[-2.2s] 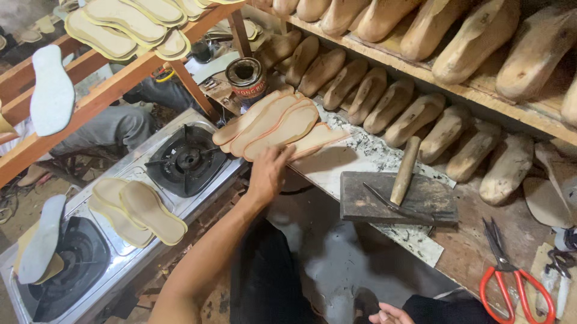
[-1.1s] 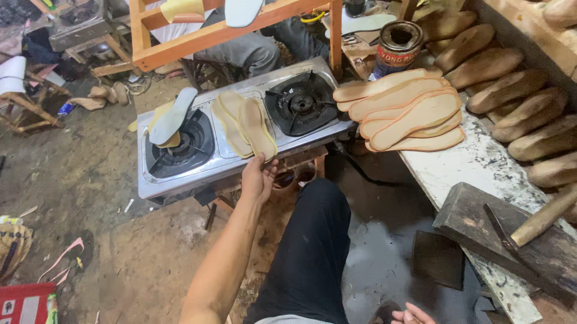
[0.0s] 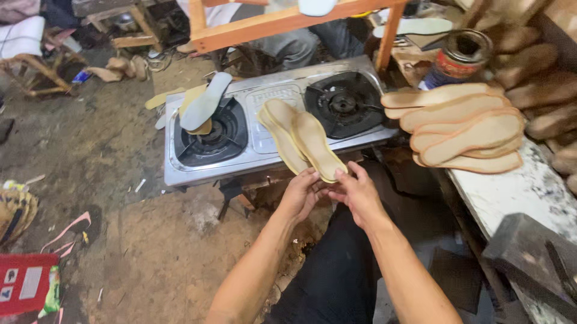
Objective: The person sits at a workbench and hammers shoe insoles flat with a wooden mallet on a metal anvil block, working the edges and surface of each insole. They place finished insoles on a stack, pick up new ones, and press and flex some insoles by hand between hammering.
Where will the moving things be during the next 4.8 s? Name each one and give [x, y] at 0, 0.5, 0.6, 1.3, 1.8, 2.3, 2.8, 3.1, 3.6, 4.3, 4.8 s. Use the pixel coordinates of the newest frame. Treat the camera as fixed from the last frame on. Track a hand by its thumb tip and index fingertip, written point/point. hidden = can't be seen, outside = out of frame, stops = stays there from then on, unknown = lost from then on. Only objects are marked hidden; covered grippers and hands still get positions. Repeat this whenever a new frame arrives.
yellow-edged beige insole with orange back: [318, 148] [313, 142] [313, 140] [405, 266] outside outside outside outside outside outside outside
left hand: [316, 172]/[324, 167] [305, 177]/[305, 157] [303, 171]/[306, 154] [402, 274]/[408, 254] outside outside outside outside outside outside outside
right hand: [340, 173]/[347, 165] [328, 163]/[333, 150] [331, 163]/[336, 144] outside/[393, 310] outside outside outside outside outside outside outside

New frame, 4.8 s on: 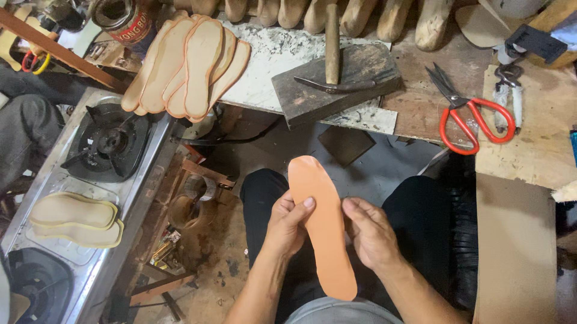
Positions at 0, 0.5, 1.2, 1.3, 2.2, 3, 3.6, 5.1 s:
yellow-edged beige insole with orange back: [324, 226] [327, 226] [332, 233] [331, 233] [332, 242] [324, 212] [298, 198] [298, 205]
left hand: [311, 201]/[316, 190] [317, 205]/[322, 192] [332, 217]/[334, 207] [330, 219]/[333, 208] [326, 221]/[334, 205] [321, 216]/[326, 202] [322, 222]/[325, 215] [309, 211]/[320, 204]
right hand: [351, 205]/[343, 206] [355, 199]/[345, 199] [343, 188]/[342, 186] [350, 185]/[345, 186] [354, 193]/[349, 199] [344, 207]/[343, 203] [346, 216]/[342, 218] [360, 214]/[345, 214]

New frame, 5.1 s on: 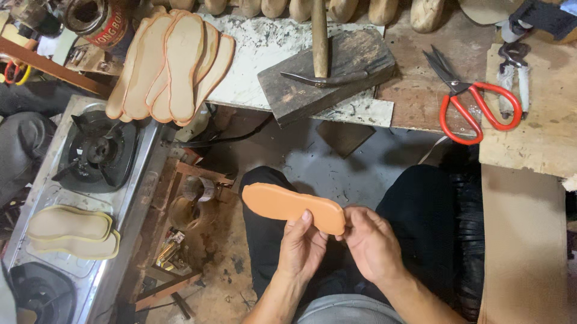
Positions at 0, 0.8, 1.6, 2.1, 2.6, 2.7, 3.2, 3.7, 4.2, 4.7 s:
yellow-edged beige insole with orange back: [294, 207] [308, 234] [333, 245] [331, 241] [335, 248] [336, 250] [329, 237] [330, 261] [326, 241] [330, 250]
left hand: [305, 213]/[316, 206] [327, 249]/[328, 240] [332, 234]/[328, 224] [331, 237]/[330, 228] [333, 252]/[330, 246] [334, 253]/[331, 246] [334, 245]/[330, 239] [325, 267]/[329, 257] [319, 206]/[314, 196] [322, 199]/[330, 194]
right hand: [359, 213]/[344, 214] [342, 251]/[347, 239] [340, 235]/[347, 220] [342, 244]/[346, 227] [357, 241]/[355, 236] [358, 236]/[353, 238] [346, 250]/[350, 240] [358, 270]/[356, 262] [339, 231]/[339, 207] [354, 200]/[344, 201]

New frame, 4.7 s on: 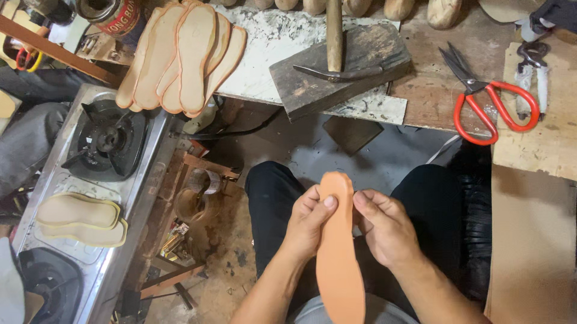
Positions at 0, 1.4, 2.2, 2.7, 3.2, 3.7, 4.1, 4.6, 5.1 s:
yellow-edged beige insole with orange back: [338, 248] [335, 216] [328, 203] [320, 200] [314, 198] [305, 195] [312, 199] [316, 230] [343, 237]
left hand: [332, 196]/[340, 192] [321, 197]/[329, 201] [313, 185]/[323, 196] [301, 182]/[315, 186] [291, 182]/[309, 184] [282, 182]/[296, 178] [338, 235]/[335, 207] [340, 243]/[334, 232] [347, 245]/[342, 236]
right hand: [363, 198]/[353, 199] [338, 215]/[342, 213] [356, 217]/[348, 216] [354, 221]/[345, 220] [352, 227]/[342, 224] [339, 232]/[339, 224] [345, 234]/[347, 222] [358, 241]/[358, 225] [369, 226]/[358, 225]

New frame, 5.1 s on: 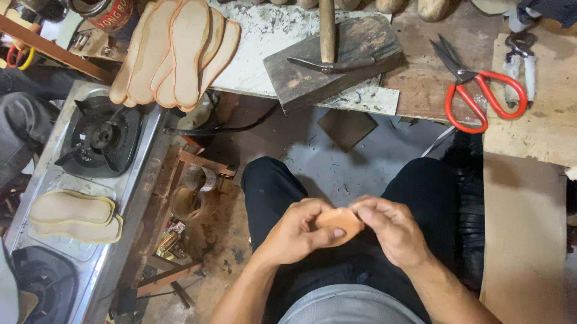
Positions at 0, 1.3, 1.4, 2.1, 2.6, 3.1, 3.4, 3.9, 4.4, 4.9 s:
yellow-edged beige insole with orange back: [337, 225] [337, 230] [334, 230] [333, 232] [327, 238] [324, 244] [321, 263] [316, 289] [325, 291] [326, 283]
left hand: [341, 232]/[336, 223] [341, 236]/[338, 226] [340, 236]/[337, 226] [337, 245]/[339, 230] [338, 253]/[339, 240] [335, 260]/[338, 249] [332, 277]/[342, 266] [326, 304]/[326, 292] [332, 306]/[336, 294] [329, 303]/[344, 292]
right hand: [363, 214]/[352, 214] [368, 213]/[353, 215] [362, 222]/[350, 213] [362, 224]/[349, 225] [354, 234]/[358, 235] [360, 244]/[358, 250] [356, 267]/[356, 261] [383, 293]/[383, 282] [366, 297]/[373, 293] [363, 283]/[366, 279]

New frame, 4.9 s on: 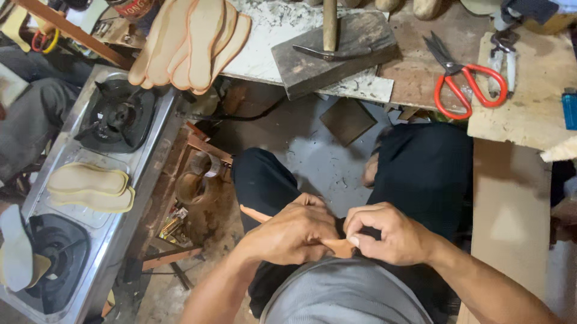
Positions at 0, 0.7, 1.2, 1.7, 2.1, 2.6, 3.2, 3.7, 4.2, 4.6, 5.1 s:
yellow-edged beige insole with orange back: [320, 241] [321, 221] [324, 189] [342, 128] [342, 124] [301, 100] [302, 68] [321, 48] [316, 48] [316, 48] [316, 56]
wooden-handled metal hammer: [330, 25] [330, 25] [330, 25] [330, 25] [330, 25] [330, 25] outside [362, 55] [294, 8] [320, 25] [303, 21]
left hand: [322, 257]/[335, 248] [327, 236]/[335, 223] [314, 190]/[316, 180] [294, 121]/[300, 105] [290, 115]/[291, 106] [259, 119]/[257, 116] [262, 96]/[266, 85] [284, 62]/[285, 58] [284, 61]/[284, 57] [284, 60]/[279, 59] [282, 62]/[274, 63]
right hand: [353, 241]/[355, 239] [350, 211]/[349, 222] [344, 221]/[318, 191] [335, 154]/[350, 109] [332, 145]/[340, 101] [325, 31]/[345, 9] outside [353, 48]/[348, 51] [298, 31]/[309, 2] [313, 46]/[330, 21] [301, 44]/[315, 24]

